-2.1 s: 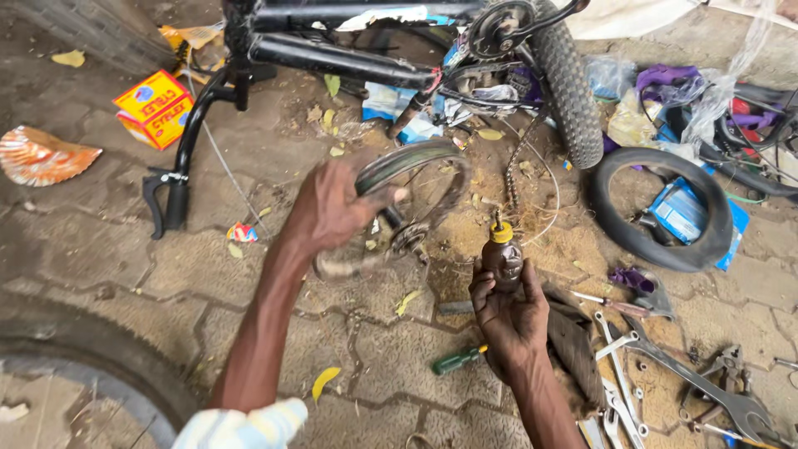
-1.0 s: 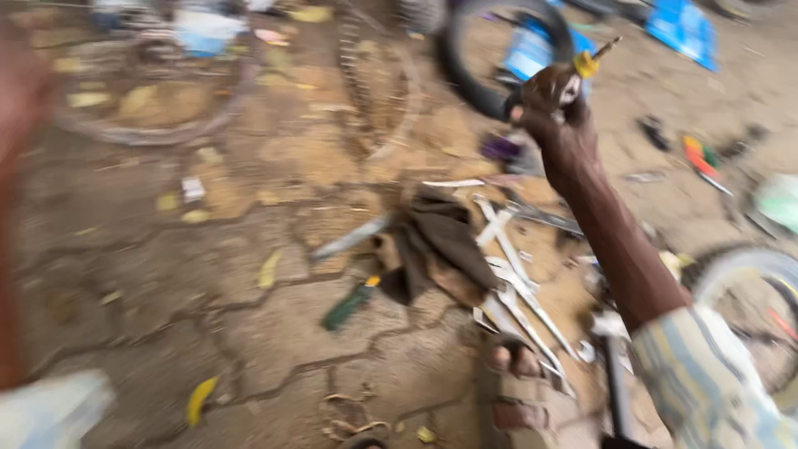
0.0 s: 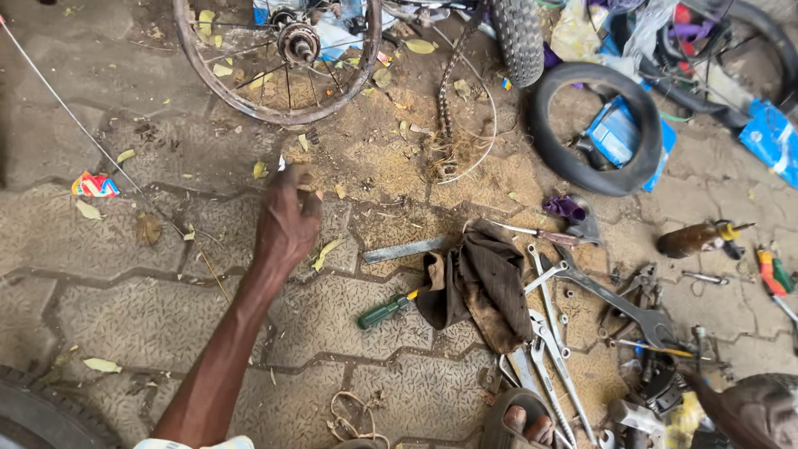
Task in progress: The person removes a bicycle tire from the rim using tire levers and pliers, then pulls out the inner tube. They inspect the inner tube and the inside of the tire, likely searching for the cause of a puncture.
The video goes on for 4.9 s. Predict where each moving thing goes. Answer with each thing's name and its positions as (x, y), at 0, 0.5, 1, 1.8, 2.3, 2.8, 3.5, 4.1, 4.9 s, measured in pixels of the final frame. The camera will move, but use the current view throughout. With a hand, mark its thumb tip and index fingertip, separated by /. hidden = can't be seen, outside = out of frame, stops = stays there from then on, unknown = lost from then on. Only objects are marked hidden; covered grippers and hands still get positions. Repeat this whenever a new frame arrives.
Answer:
small wheel with yellow rim and knobby tire: (767, 405) outside outside (375, 196) (376, 196) (357, 186) (353, 192) (361, 185) (366, 177)
dirty brown rag: (480, 284) (480, 284) (480, 284) (480, 284) (468, 289) (642, 295) stops
left hand: (308, 192)/(306, 168) (314, 197)/(314, 185) (335, 132)/(334, 121) (265, 46)/(272, 31) (345, 64)/(354, 23) (322, 250)/(258, 249) (298, 259)/(260, 254) (349, 270)/(306, 270) (358, 266)/(317, 258)
right hand: (696, 363)/(738, 368) (726, 403)/(770, 401) (783, 400)/outside (395, 307)/(399, 237) (450, 267)/(460, 232) (544, 237)/(551, 210) (449, 246)/(465, 229) (356, 242)/(361, 240) (355, 233)/(355, 241)

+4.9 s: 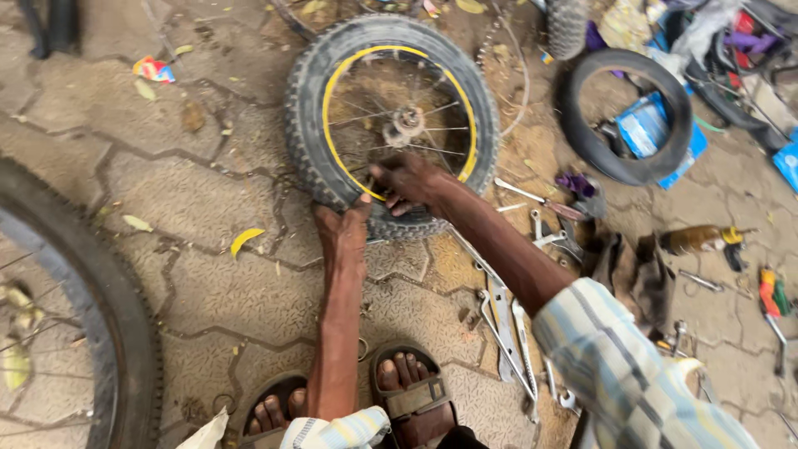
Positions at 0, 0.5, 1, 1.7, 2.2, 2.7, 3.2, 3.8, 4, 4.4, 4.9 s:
right hand: (374, 172)/(372, 181) (374, 173)/(380, 184) (369, 181)/(365, 184) (374, 175)/(375, 187) (386, 168)/(381, 175) (399, 176)/(396, 174) (381, 169)/(382, 176) (380, 170)/(381, 175) (383, 164)/(382, 173) (381, 172)/(387, 190) (382, 172)/(384, 176)

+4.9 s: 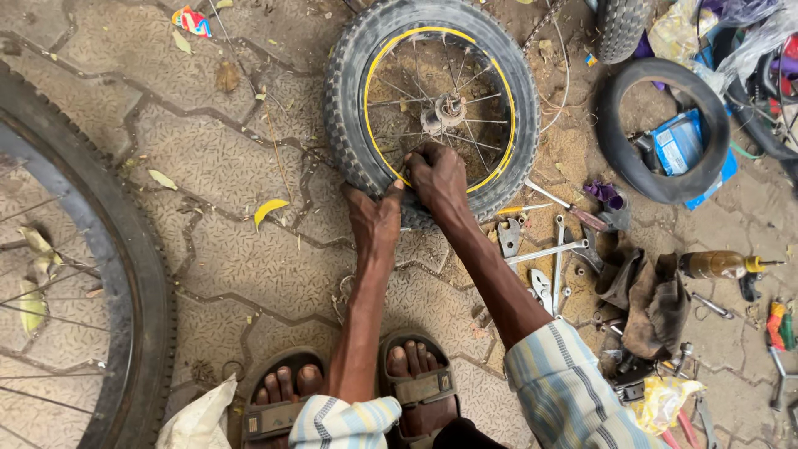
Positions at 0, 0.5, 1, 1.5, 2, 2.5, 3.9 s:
small wheel with yellow rim and knobby tire: (433, 112) (434, 112) (433, 114) (435, 112) (433, 111) (450, 84) (467, 68)
silver slip-joint pliers: (541, 291) (541, 291) (541, 291) (541, 291) (541, 291) (576, 325) (479, 172)
left hand: (397, 184)/(354, 177) (400, 183)/(357, 175) (399, 186)/(362, 174) (385, 146)/(338, 134) (396, 140)/(339, 118) (411, 94)/(378, 12) (470, 24)/outside
right hand: (411, 157)/(411, 162) (413, 154)/(415, 160) (437, 166)/(441, 179) (427, 264)/(426, 258) (556, 301)/(559, 301) (524, 348)/(546, 338) (436, 166)/(406, 163)

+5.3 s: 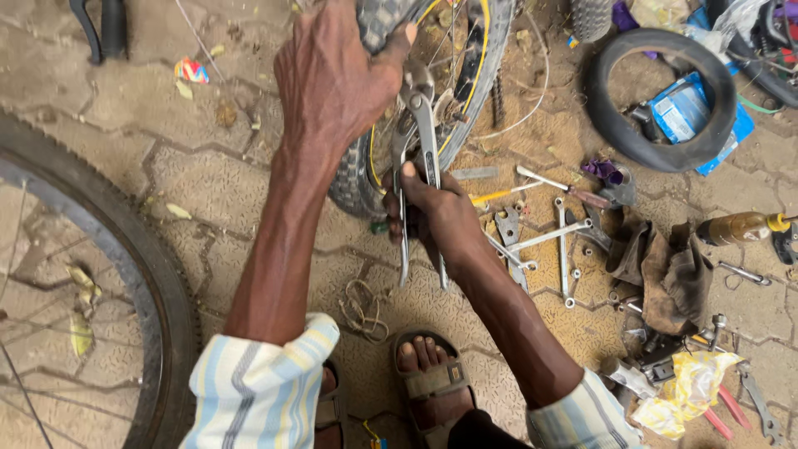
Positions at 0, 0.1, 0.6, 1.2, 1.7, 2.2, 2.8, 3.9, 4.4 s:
small wheel with yellow rim and knobby tire: (426, 87) (427, 86) (429, 86) (370, 117) (363, 113) (398, 138) (399, 139) (402, 138) (407, 126)
silver slip-joint pliers: (420, 156) (420, 158) (441, 178) (512, 308) (583, 277) (590, 242) stops
left hand: (408, 34)/outside (407, 39)/(367, 4) (405, 33)/outside (298, 37)/(262, 49) (311, 85)/(264, 83) (332, 160)/(294, 156) (337, 179)/(317, 165) (340, 176)/(298, 169) (340, 167)/(298, 160)
right hand: (407, 170)/(390, 187) (409, 171)/(389, 190) (434, 199)/(412, 207) (503, 315)/(509, 338) (575, 301)/(587, 288) (433, 184)/(426, 168) (355, 174)/(350, 165) (360, 168)/(364, 164) (361, 157)/(358, 150)

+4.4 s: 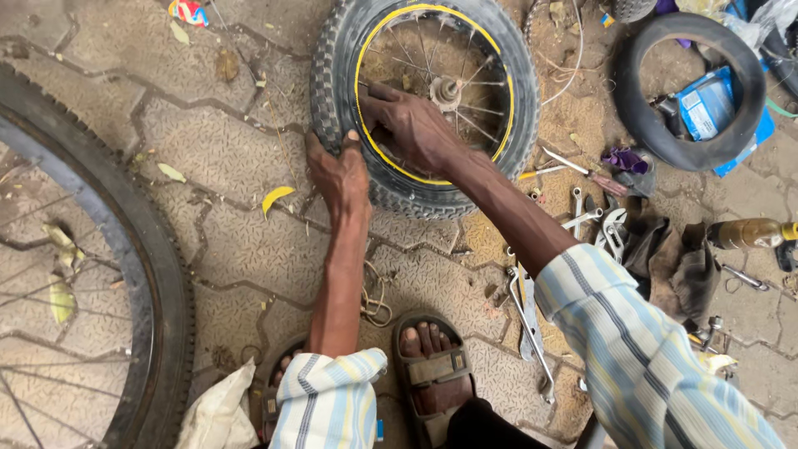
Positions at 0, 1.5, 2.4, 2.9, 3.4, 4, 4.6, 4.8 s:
left hand: (351, 136)/(305, 125) (352, 131)/(326, 113) (348, 131)/(321, 117) (350, 127)/(327, 120) stops
right hand: (375, 128)/(373, 119) (402, 103)/(401, 95) (373, 114)/(368, 109) (383, 107)/(378, 103) (374, 116)/(367, 108) (383, 121)/(377, 105) (382, 119)/(376, 107) (389, 125)/(376, 108)

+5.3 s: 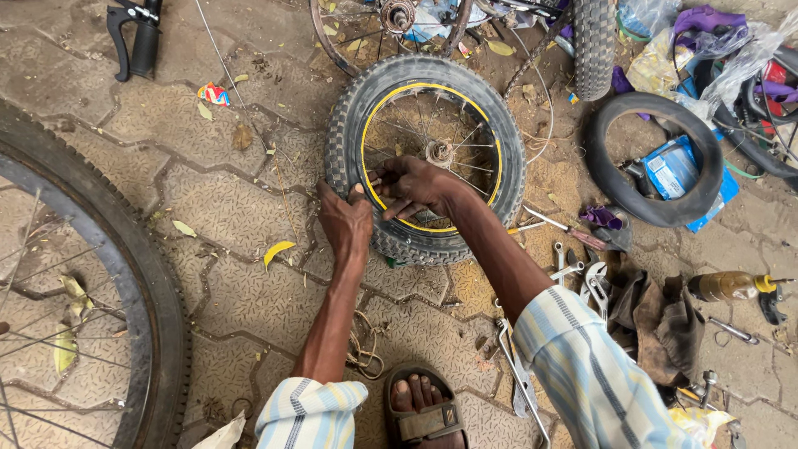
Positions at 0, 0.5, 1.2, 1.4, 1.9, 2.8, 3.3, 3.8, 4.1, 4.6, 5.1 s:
flat screwdriver with reddish-brown handle: (569, 229) (569, 229) (569, 229) (569, 229) (569, 229) (569, 229) (567, 228) (483, 284) (460, 266) (475, 243) (470, 225)
left hand: (351, 199)/(324, 178) (349, 192)/(335, 181) (358, 202)/(331, 184) (359, 200)/(335, 186) (359, 203)/(340, 189) (360, 165)/(331, 172) (414, 215)/(381, 203) (420, 228)/(374, 203) (418, 225)/(377, 199) (419, 238)/(380, 210) (419, 242)/(372, 212)
right hand: (379, 181)/(376, 173) (381, 179)/(375, 174) (385, 179)/(379, 176) (381, 178)/(375, 178) (381, 181)/(375, 177) (464, 322)/(461, 313) (568, 235)/(578, 223) (486, 314)/(483, 292) (464, 288)/(460, 269) (478, 248)/(471, 244) (472, 223)/(472, 227)

